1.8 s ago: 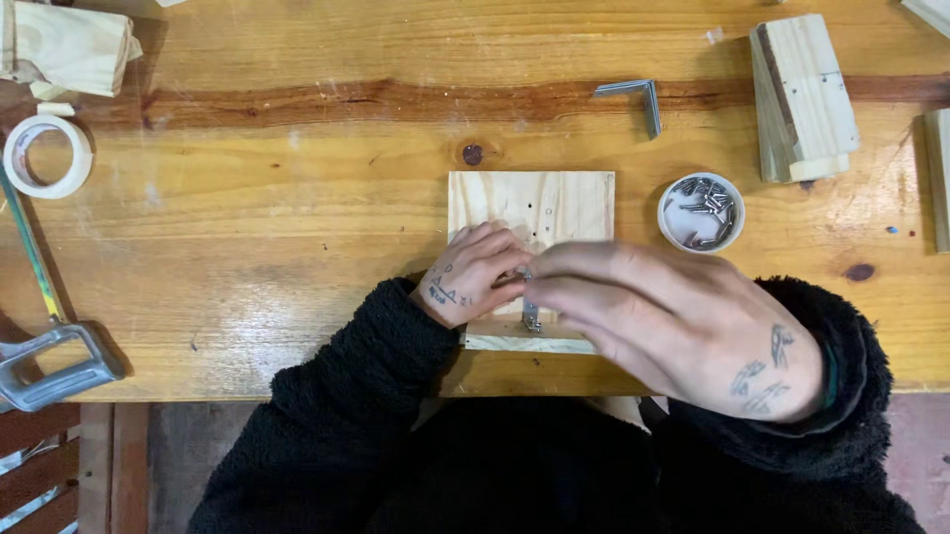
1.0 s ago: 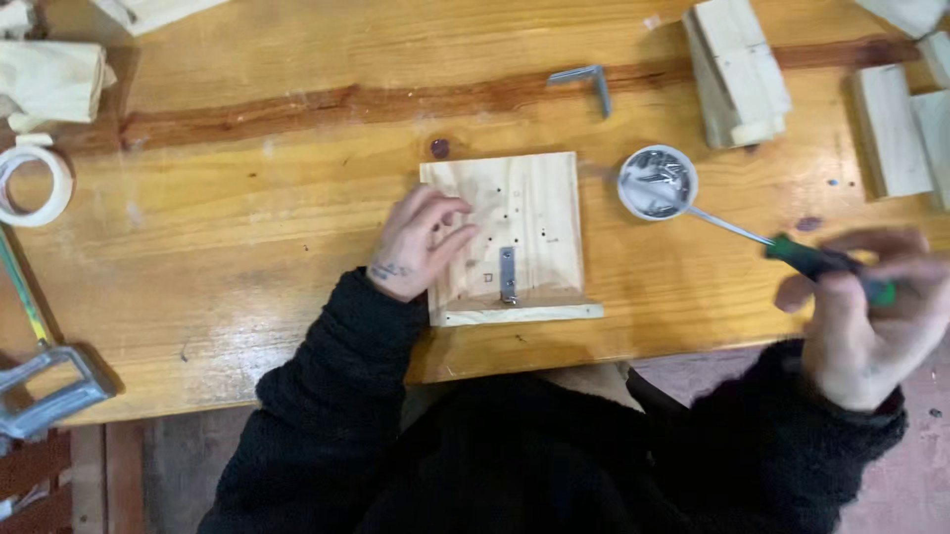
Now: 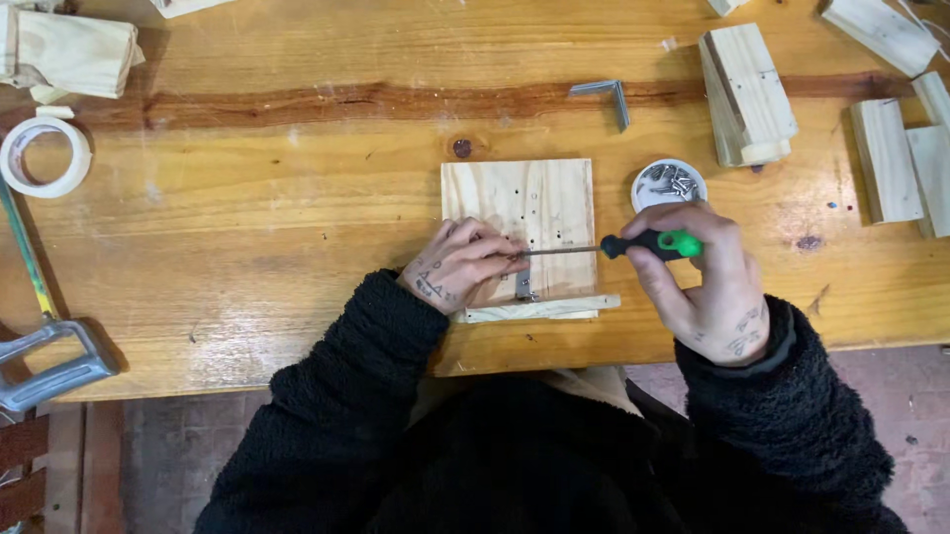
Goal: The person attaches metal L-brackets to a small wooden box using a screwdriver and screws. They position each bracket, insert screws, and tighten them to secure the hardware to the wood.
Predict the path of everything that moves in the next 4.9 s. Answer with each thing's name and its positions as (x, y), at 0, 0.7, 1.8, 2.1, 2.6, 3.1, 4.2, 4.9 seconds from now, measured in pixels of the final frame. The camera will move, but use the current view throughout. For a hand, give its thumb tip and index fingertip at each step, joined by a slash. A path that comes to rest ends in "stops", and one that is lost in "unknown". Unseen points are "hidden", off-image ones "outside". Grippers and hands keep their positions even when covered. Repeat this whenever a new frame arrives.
green and black screwdriver: (623, 246) (579, 238) (554, 231) (520, 249) (536, 240) (829, 262) (771, 288) (771, 288)
left hand: (502, 274)/(515, 267) (495, 272)/(515, 267) (491, 266)/(525, 266) (493, 265)/(525, 265) (490, 265)/(526, 267) (490, 226)/(482, 180) (477, 331)/(446, 284) (483, 323)/(453, 279)
right hand: (625, 250)/(652, 224) (564, 240)/(588, 207) (560, 219)/(562, 191) (534, 228)/(542, 208) (550, 247)/(538, 218) (841, 310)/(844, 308) (563, 311)/(591, 278) (726, 126)/(790, 85)

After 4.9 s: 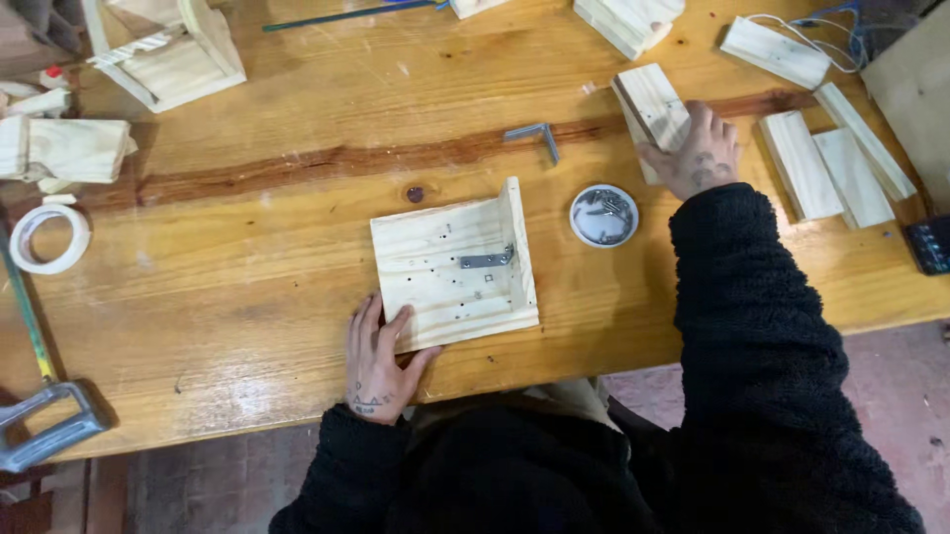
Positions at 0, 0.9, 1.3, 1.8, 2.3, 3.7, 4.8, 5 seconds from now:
small wooden block with holes: (658, 114) (601, 279) (583, 293) (594, 303) (586, 304) (585, 285) stops
left hand: (439, 348)/(406, 308) (314, 373)/(297, 323) (304, 378)/(295, 322) (303, 373)/(295, 320) (304, 372)/(302, 319) (391, 276)/(369, 250) (405, 312)/(381, 300) (411, 321)/(386, 305)
right hand: (642, 151)/(690, 111) (617, 322)/(642, 289) (598, 332)/(619, 299) (607, 340)/(628, 309) (591, 337)/(616, 292) (532, 305)/(542, 263) (514, 359)/(495, 321) (518, 353)/(496, 319)

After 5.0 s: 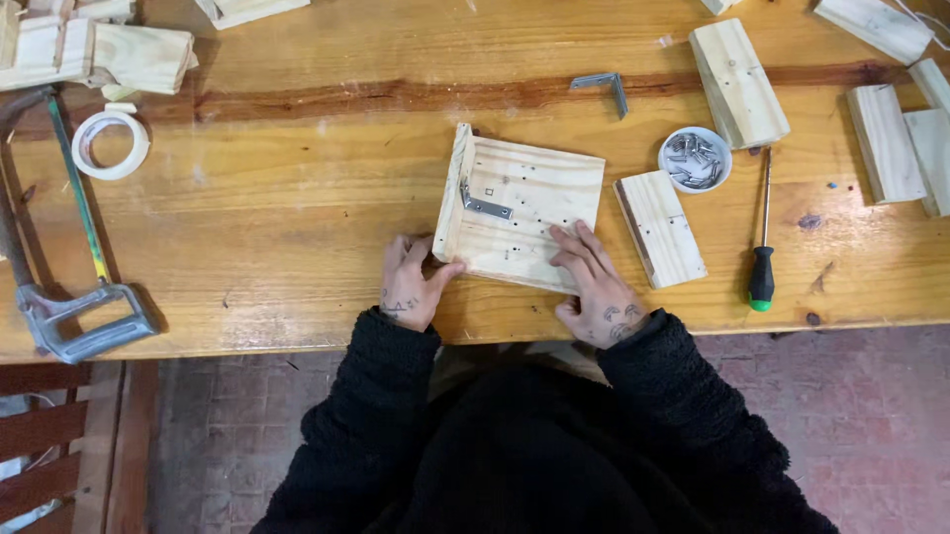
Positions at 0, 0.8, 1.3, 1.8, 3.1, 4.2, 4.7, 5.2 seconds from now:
small wooden block with holes: (662, 228) (661, 225) (554, 255) (547, 264) (555, 254) stops
metal L-bracket: (613, 82) (613, 82) (613, 82) (613, 82) (602, 82) (552, 253) stops
left hand: (463, 261)/(437, 243) (456, 275)/(436, 261) (488, 303)/(466, 284) (522, 303)/(514, 279) (448, 278)/(426, 255) (543, 274)/(538, 265) (538, 275)/(546, 267) (538, 281)/(551, 268)
right hand: (570, 303)/(552, 266) (641, 266)/(690, 231) (573, 291)/(589, 245) (561, 299)/(566, 253) (605, 82)/(617, 75) (553, 226)/(555, 217) stops

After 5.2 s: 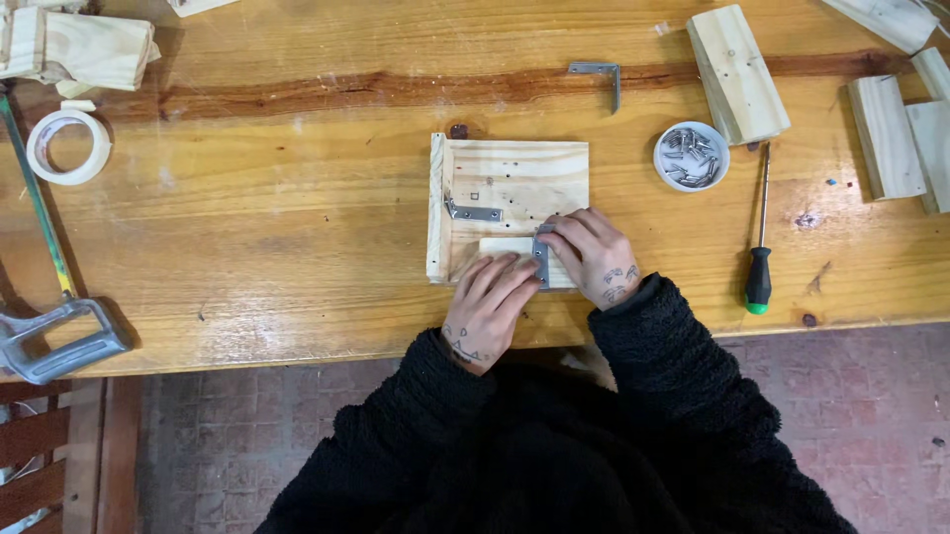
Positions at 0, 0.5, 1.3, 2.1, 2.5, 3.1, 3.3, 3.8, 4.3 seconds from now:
left hand: (527, 292)/(541, 279) (526, 290)/(545, 273) (531, 290)/(541, 275) (532, 291)/(537, 278) (531, 290)/(535, 273) (533, 288)/(534, 276) (533, 290)/(535, 277) (519, 287)/(520, 276) (462, 316)/(476, 323)
right hand: (540, 231)/(542, 222) (577, 224)/(579, 220) (700, 159)/(705, 147) (599, 252)/(592, 242) (543, 277)/(539, 270) (548, 284)/(541, 279) (548, 285)/(542, 277) (548, 282)/(548, 273) (631, 256)/(624, 252)

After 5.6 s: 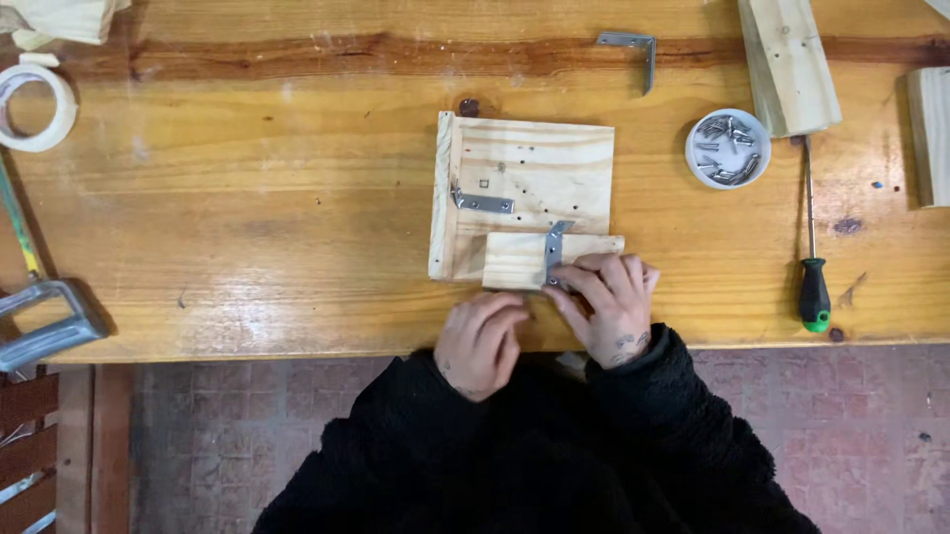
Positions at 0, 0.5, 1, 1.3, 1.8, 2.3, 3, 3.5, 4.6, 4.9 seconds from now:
green and black screwdriver: (812, 255) (812, 255) (812, 255) (812, 255) (812, 255) (812, 255) (812, 255) (812, 255) (810, 257) (876, 266)
left hand: (512, 322)/(525, 314) (543, 292)/(557, 261) (535, 296)/(550, 263) (540, 293)/(542, 263) (543, 299)/(546, 265) (539, 305)/(554, 274) (536, 303)/(553, 273) (532, 304)/(547, 277) (560, 259)/(551, 244) (555, 256)/(549, 244)
right hand: (546, 287)/(552, 269) (553, 290)/(558, 275) (542, 282)/(569, 270) (549, 277)/(567, 278) (550, 278)/(572, 286) (729, 153)/(741, 140) (649, 238)/(650, 230) (552, 253)/(547, 247) (793, 294)/(829, 269) (879, 297)/(920, 292)

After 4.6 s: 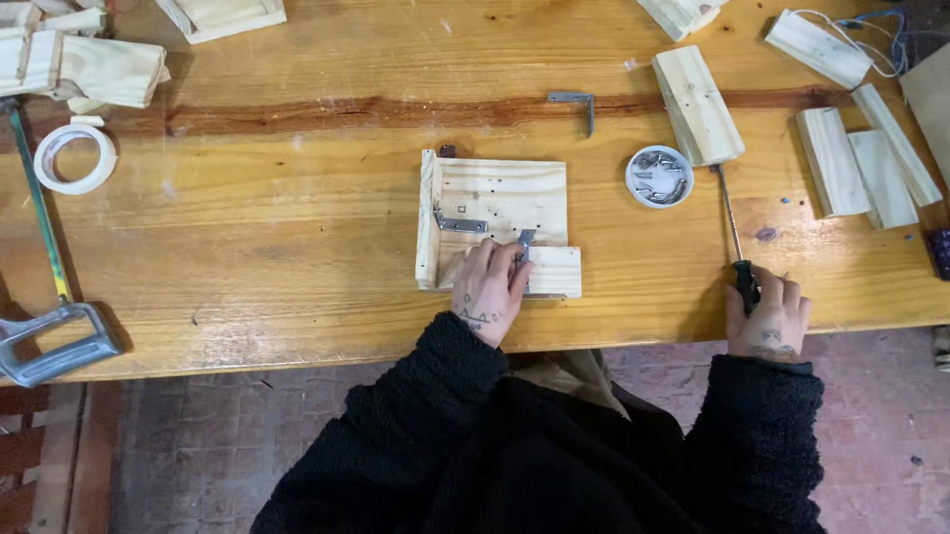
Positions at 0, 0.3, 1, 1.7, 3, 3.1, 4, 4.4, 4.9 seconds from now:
green and black screwdriver: (741, 260) (783, 256) (635, 234) (585, 210) (518, 202) (551, 163) (540, 200) (534, 218) (530, 210)
metal L-bracket: (524, 249) (524, 258) (526, 258) (525, 261) (523, 279) (524, 277) (525, 279) (525, 279) (524, 266)
right hand: (731, 291)/(756, 268) (789, 280)/(815, 270) (639, 224)/(699, 192) (574, 202)/(621, 148) (498, 209)/(494, 159) (499, 200)/(507, 154) (524, 202)/(521, 165) (544, 219)/(525, 177) (558, 195)/(527, 171)

